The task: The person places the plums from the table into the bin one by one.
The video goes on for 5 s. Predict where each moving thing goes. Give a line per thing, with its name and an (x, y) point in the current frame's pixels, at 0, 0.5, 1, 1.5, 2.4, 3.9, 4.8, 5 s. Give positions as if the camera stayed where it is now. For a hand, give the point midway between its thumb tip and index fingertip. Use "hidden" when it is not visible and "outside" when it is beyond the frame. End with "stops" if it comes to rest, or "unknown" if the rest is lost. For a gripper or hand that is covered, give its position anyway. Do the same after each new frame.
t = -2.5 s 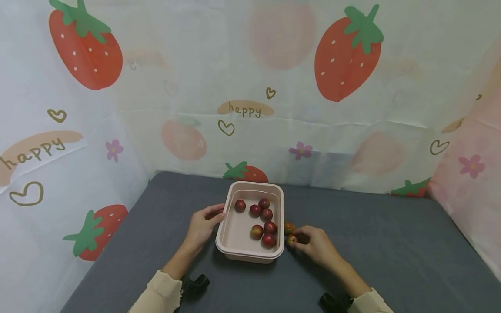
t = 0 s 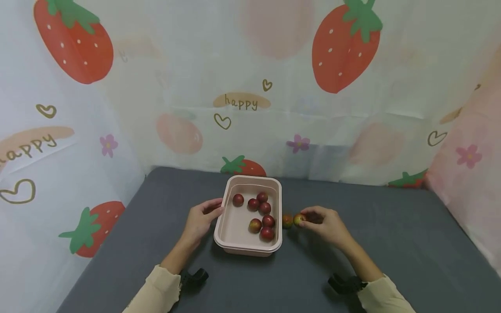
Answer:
red and yellow plum: (300, 220) (299, 211) (290, 202) (277, 196) (256, 201) (248, 216) stops
right hand: (293, 215) (293, 206) (284, 197) (271, 192) (252, 196) (261, 193) (281, 213) (281, 215)

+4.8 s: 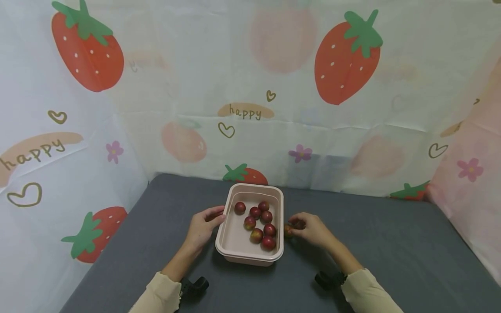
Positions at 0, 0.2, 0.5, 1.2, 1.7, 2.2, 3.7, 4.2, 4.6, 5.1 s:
orange-red plum: (288, 230) (289, 230) (289, 230) (289, 230) (289, 230) (290, 230) (299, 224) (299, 216) (298, 208) (288, 200)
right hand: (283, 222) (283, 223) (282, 224) (281, 224) (281, 224) (284, 223) (293, 218) (292, 212) (291, 205) (283, 197)

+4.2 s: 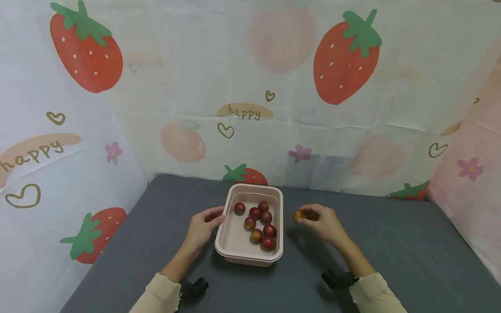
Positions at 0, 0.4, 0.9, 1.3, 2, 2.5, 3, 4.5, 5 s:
orange-red plum: (299, 217) (297, 209) (288, 200) (276, 202) (256, 212) (250, 219) (247, 223) (243, 251) (243, 251)
right hand: (292, 212) (291, 205) (282, 197) (272, 198) (253, 207) (246, 213) (242, 217) (249, 210) (272, 206)

